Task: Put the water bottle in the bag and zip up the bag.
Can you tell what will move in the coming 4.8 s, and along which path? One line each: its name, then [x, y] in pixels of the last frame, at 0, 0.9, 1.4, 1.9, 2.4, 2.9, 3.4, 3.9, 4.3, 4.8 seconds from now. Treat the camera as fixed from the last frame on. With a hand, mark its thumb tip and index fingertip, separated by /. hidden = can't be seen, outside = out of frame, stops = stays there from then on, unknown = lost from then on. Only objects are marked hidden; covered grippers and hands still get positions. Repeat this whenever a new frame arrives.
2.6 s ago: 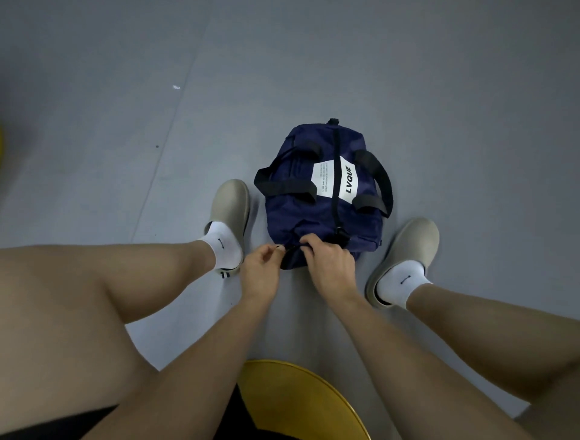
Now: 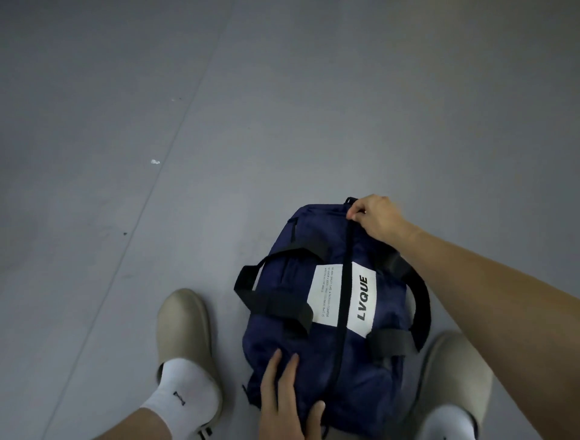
navy duffel bag with white LVQUE label: hidden [340, 294] [342, 294] [340, 291] [341, 289] [335, 285] [327, 263] [317, 240] [319, 236] [324, 231]

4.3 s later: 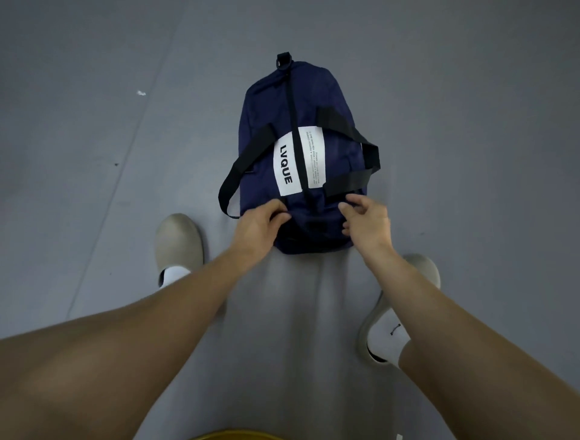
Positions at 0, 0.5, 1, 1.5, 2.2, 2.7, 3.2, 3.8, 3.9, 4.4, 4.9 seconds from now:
left hand: [286, 213]/[285, 218] [286, 191]/[285, 198] [286, 199]/[288, 199] [283, 218]/[298, 195] [286, 224]/[287, 216] [302, 223]/[305, 228] [214, 170]/[210, 170] [262, 211]/[271, 202] [264, 195]/[266, 191] [228, 173]/[225, 160] [239, 210]/[244, 191]
right hand: [343, 203]/[347, 196] [283, 246]/[292, 235] [285, 232]/[286, 235] [309, 225]/[309, 227] [363, 182]/[363, 169] [316, 109]/[327, 95] [362, 174]/[369, 186] [323, 218]/[331, 218] [317, 213]/[324, 219] [298, 117]/[305, 107] [264, 230]/[263, 214]

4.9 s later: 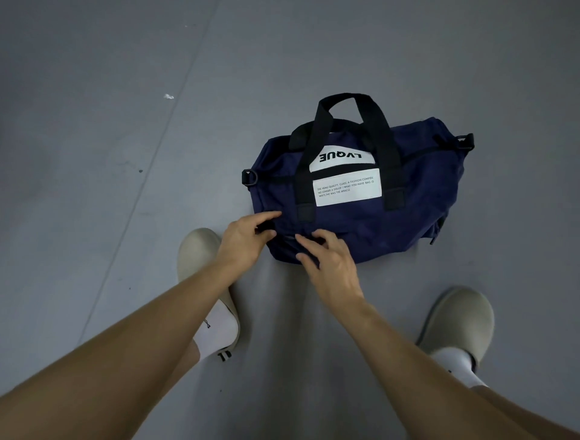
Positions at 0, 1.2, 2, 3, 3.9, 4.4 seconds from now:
navy duffel bag with white LVQUE label: [352, 191] [352, 193] [354, 192] [354, 192] [353, 196] [363, 234]
left hand: [274, 231]/[280, 211] [268, 242]/[279, 219] [264, 201]/[269, 184] [360, 269]/[373, 247] [261, 197]/[267, 185] [365, 332]/[358, 311]
right hand: [301, 256]/[300, 237] [306, 244]/[307, 247] [396, 201]/[396, 188] [444, 189]/[441, 150] [355, 217]/[394, 197] [405, 225]/[412, 185]

